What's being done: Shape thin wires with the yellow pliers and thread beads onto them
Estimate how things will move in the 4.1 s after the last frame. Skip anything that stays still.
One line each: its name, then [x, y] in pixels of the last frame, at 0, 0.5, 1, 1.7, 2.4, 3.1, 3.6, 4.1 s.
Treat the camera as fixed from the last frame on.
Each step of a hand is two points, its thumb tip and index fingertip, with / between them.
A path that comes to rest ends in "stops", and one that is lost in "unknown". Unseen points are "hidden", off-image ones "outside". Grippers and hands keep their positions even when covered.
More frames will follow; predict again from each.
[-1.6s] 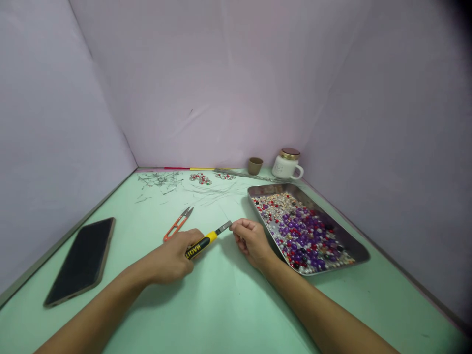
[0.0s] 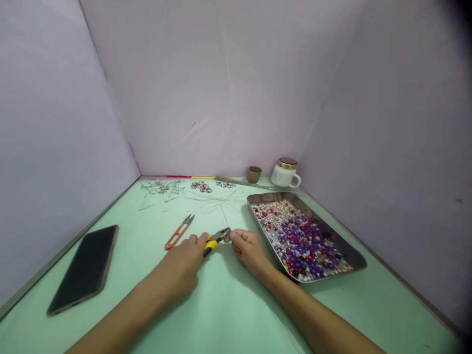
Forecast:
yellow and black pliers: [209, 246] [203, 254] [205, 250] [201, 261] [196, 278] [196, 276] [200, 278] [198, 281]
thin metal wire: [230, 231] [229, 234] [227, 234] [225, 236] [224, 244] [223, 245] [226, 251] [223, 254]
left hand: [188, 268]/[210, 246] [187, 286]/[202, 274] [187, 277]/[205, 262] [190, 289]/[206, 271] [183, 320]/[202, 296] [181, 318]/[197, 298] [188, 315]/[199, 300] [188, 320]/[198, 302]
right hand: [230, 232]/[227, 241] [229, 235]/[225, 245] [226, 236]/[225, 246] [226, 235]/[224, 244] [226, 247]/[226, 257] [224, 250]/[227, 263] [227, 252]/[222, 261] [224, 255]/[223, 265]

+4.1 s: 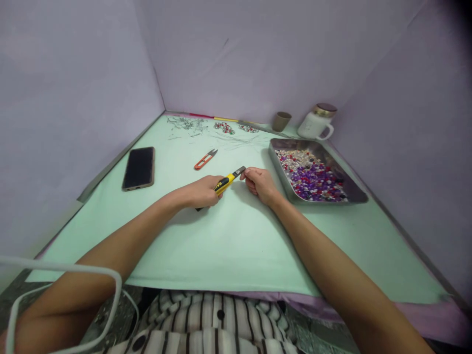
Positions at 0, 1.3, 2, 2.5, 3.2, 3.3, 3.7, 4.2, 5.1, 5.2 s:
thin metal wire: [244, 171] [246, 169] [245, 166] [242, 165] [235, 160] [233, 159] [235, 159] [242, 159] stops
left hand: [217, 202]/[223, 195] [213, 200]/[225, 194] [213, 204]/[225, 196] [210, 199]/[223, 192] [216, 198]/[224, 185] [215, 197]/[224, 183] [213, 197]/[222, 185] [217, 200]/[230, 187] [212, 198]/[223, 189] [212, 197]/[226, 185]
right hand: [245, 171]/[243, 179] [247, 172]/[248, 179] [248, 167]/[244, 176] [244, 168]/[243, 170] [234, 153]/[232, 159] [230, 158]/[231, 161] [237, 172]/[232, 164] [243, 157]/[243, 168] [242, 161]/[241, 168] [241, 162]/[241, 169]

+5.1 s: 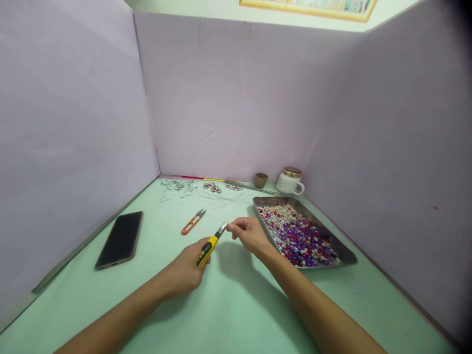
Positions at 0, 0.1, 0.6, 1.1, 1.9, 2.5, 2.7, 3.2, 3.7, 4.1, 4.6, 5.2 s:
yellow and black pliers: [209, 249] [209, 248] [207, 245] [203, 246] [205, 251] [203, 240] [205, 240] [205, 252] [204, 244] stops
left hand: [198, 275]/[210, 262] [198, 273]/[213, 255] [196, 272]/[211, 256] [192, 274]/[208, 260] [196, 278]/[217, 253] [198, 263]/[210, 249] [188, 263]/[206, 228] [202, 275]/[214, 253] [190, 264]/[206, 238] [197, 267]/[212, 247] [201, 272]/[210, 261] [198, 267]/[211, 252]

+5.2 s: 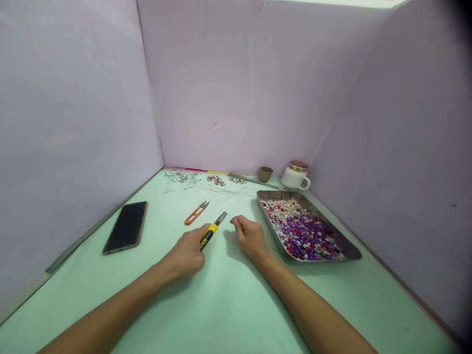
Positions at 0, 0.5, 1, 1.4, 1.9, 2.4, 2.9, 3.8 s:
left hand: [200, 256]/[214, 242] [204, 260]/[214, 246] [190, 251]/[206, 221] [206, 262]/[218, 248] [199, 258]/[211, 248] [199, 257]/[213, 242] [200, 260]/[210, 250] [205, 262]/[217, 252]

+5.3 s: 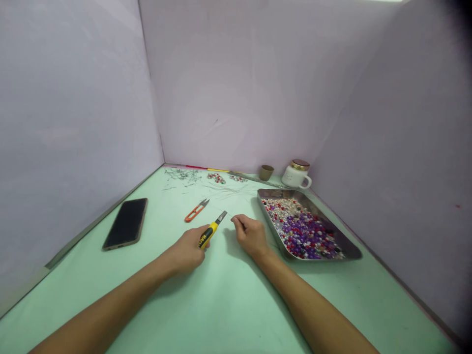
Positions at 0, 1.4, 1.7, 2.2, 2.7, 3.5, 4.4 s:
left hand: [200, 256]/[209, 246] [198, 254]/[209, 245] [201, 257]/[213, 242] [205, 259]/[215, 249] [196, 252]/[212, 235] [207, 259]/[220, 242] [201, 255]/[211, 247]

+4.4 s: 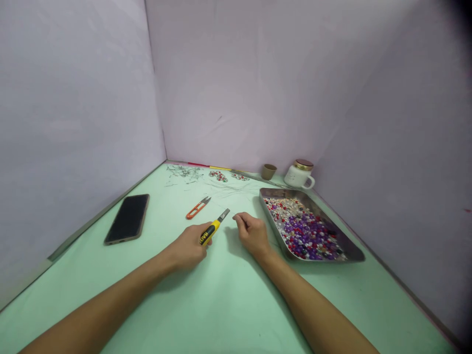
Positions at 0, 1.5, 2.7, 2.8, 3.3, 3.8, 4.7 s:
left hand: [202, 252]/[212, 244] [205, 257]/[215, 248] [205, 257]/[216, 246] [203, 256]/[212, 247] [195, 249]/[212, 223] [205, 258]/[218, 249] [206, 257]/[215, 248]

